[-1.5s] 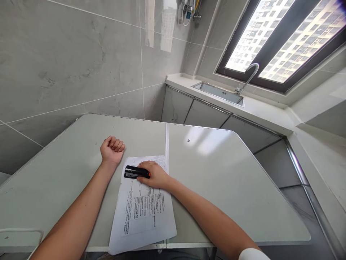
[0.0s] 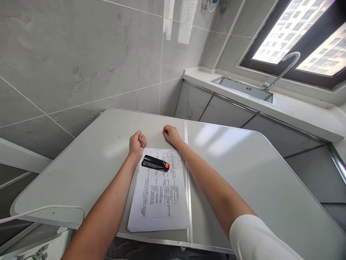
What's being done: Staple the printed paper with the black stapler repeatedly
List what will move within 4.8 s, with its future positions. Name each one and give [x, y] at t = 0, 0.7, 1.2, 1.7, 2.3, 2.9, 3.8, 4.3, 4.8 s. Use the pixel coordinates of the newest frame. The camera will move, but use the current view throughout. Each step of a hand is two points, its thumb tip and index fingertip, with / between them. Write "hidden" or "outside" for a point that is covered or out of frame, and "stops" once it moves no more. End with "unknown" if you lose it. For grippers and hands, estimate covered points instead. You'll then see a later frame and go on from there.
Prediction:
black stapler: [156, 163] [156, 163] [156, 163] [156, 163] [156, 163] [156, 163] [186, 157] [185, 157] [183, 156]
printed paper: [159, 190] [159, 190] [159, 190] [159, 190] [165, 190] [198, 183] [202, 187] stops
left hand: [142, 131]/[138, 140] [143, 130]/[139, 140] [143, 129]/[142, 137] [158, 147]/[157, 150] [155, 140]/[155, 140] [165, 156]/[170, 154] [173, 160]/[175, 155] [176, 161]/[173, 157] [176, 161]/[172, 158]
right hand: [165, 133]/[163, 134] [232, 147]/[232, 150] [236, 149]/[236, 153] [192, 157]/[191, 159] [182, 163]/[177, 158] [205, 162]/[201, 162] [193, 161]/[190, 155] [201, 156]/[196, 161] [184, 159]/[184, 149]

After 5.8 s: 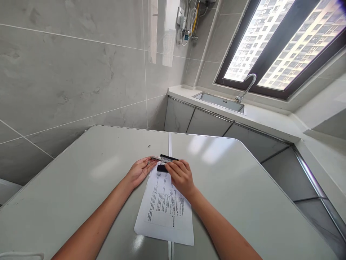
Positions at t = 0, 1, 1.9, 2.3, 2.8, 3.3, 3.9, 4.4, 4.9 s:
black stapler: [168, 162] [172, 167] stops
small strip of staples: [149, 146] [149, 146] [149, 146] [148, 147] [151, 154] [155, 163] hidden hidden hidden
small strip of staples: hidden hidden [185, 155] [193, 151] [191, 147] stops
left hand: [151, 159]/[155, 157] [157, 164]/[158, 155] [144, 155]/[145, 158] [146, 151]/[150, 146] [144, 156]/[149, 156] [154, 165]/[157, 164] [158, 168]/[161, 164] [159, 170]/[162, 169] [155, 171]/[160, 171]
right hand: [171, 170]/[163, 167] [168, 171]/[169, 159] [186, 156]/[186, 155] [194, 149]/[194, 149] [191, 146]/[192, 145] [184, 160]/[182, 160] [184, 160]/[182, 162] stops

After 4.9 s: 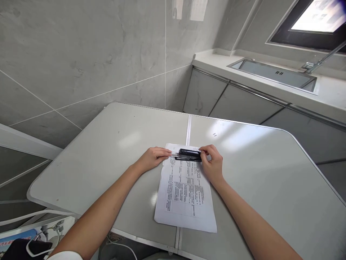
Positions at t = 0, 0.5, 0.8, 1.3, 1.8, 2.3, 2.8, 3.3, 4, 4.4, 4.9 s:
black stapler: [189, 155] [188, 156] [184, 162] [222, 162] [214, 186] [207, 174] [206, 174] [205, 173] [214, 172] [206, 164] [209, 177]
printed paper: [185, 188] [185, 188] [185, 188] [180, 195] [181, 191] [180, 191] [180, 191] [179, 190] [180, 188] [179, 189] [211, 195]
left hand: [168, 157]/[173, 157] [169, 155]/[170, 155] [176, 158]/[176, 158] [186, 184]/[191, 170] [187, 180]/[190, 169] [177, 175]/[199, 183] [177, 177]/[198, 183] [177, 175]/[198, 183] [174, 172]/[196, 181] [161, 149]/[169, 151] [147, 139]/[145, 138]
right hand: [204, 152]/[199, 153] [189, 158]/[186, 151] [187, 165]/[184, 159] [223, 164]/[221, 157] [214, 191]/[210, 180] [212, 179]/[204, 168] [212, 179]/[202, 168] [212, 179]/[199, 168] [221, 178]/[213, 163] [211, 172]/[209, 159] [212, 183]/[208, 172]

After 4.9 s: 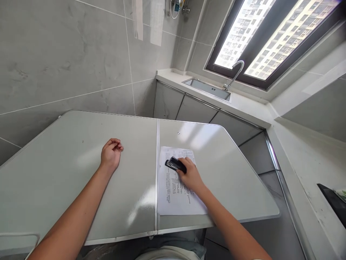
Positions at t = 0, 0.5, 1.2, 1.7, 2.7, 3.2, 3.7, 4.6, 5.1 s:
black stapler: [176, 165] [131, 170] stops
printed paper: [181, 181] [187, 183] [187, 183] [186, 186] [136, 190] [125, 188] stops
small strip of staples: [179, 133] [179, 133] [179, 133] [179, 133] [179, 133] [179, 133] [156, 133] [132, 139] [132, 139]
left hand: [119, 144]/[116, 142] [105, 144]/[100, 143] [109, 141]/[104, 142] [110, 142]/[106, 142] [107, 141]/[103, 142] [104, 141]/[100, 142] [105, 141]/[101, 142] [120, 145]/[124, 146] [131, 148]/[131, 150]
right hand: [179, 170]/[175, 162] [203, 143]/[204, 148] [204, 143]/[204, 147] [175, 160]/[168, 160] [133, 163]/[125, 161] [164, 137]/[160, 134] [156, 133]/[156, 133] [174, 142]/[175, 145] [151, 159]/[152, 159]

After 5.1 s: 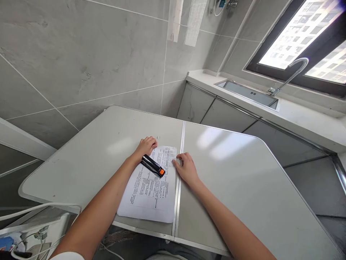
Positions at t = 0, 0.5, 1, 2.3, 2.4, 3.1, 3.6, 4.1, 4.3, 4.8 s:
black stapler: [153, 166] [153, 166] [153, 166] [182, 159] [182, 159] [180, 160] [180, 159] [180, 158] [183, 157] [184, 159]
printed paper: [151, 183] [155, 183] [178, 183] stops
left hand: [157, 145]/[156, 148] [153, 139]/[155, 140] [165, 153]/[167, 155] [171, 165]/[168, 160] [171, 165]/[168, 160] [171, 167]/[169, 158] [165, 143]/[174, 146] [168, 148]/[174, 148] [168, 149]/[173, 148] [164, 143]/[165, 142]
right hand: [175, 160]/[176, 160] [178, 166]/[173, 165] [198, 166]/[193, 168] [196, 159]/[192, 165] [197, 159]/[192, 164] [184, 162]/[180, 157] [185, 166]/[176, 164] [181, 167]/[174, 166] [184, 165]/[177, 163] [183, 162]/[183, 157]

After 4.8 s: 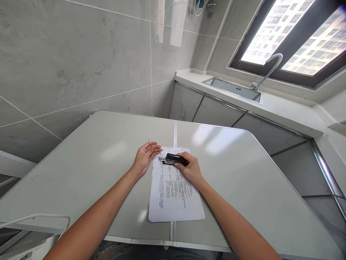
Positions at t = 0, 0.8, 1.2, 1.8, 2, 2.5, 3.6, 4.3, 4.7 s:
small strip of staples: hidden hidden [195, 142] [201, 140] hidden hidden [204, 138] stops
small strip of staples: [150, 139] [150, 139] [150, 139] [150, 139] [150, 139] hidden [161, 147] hidden hidden
left hand: [155, 145]/[157, 144] [157, 153]/[162, 149] [148, 144]/[148, 150] [148, 144]/[148, 151] [151, 147]/[152, 149] [147, 147]/[154, 143] [162, 149]/[162, 144] [167, 159]/[167, 155] [168, 158]/[168, 158]
right hand: [176, 162]/[176, 157] [161, 155]/[153, 154] [198, 144]/[194, 144] [204, 139]/[200, 139] [205, 140]/[200, 139] [205, 140]/[201, 141] [182, 164]/[180, 153] [181, 163]/[179, 157] [181, 163]/[179, 157]

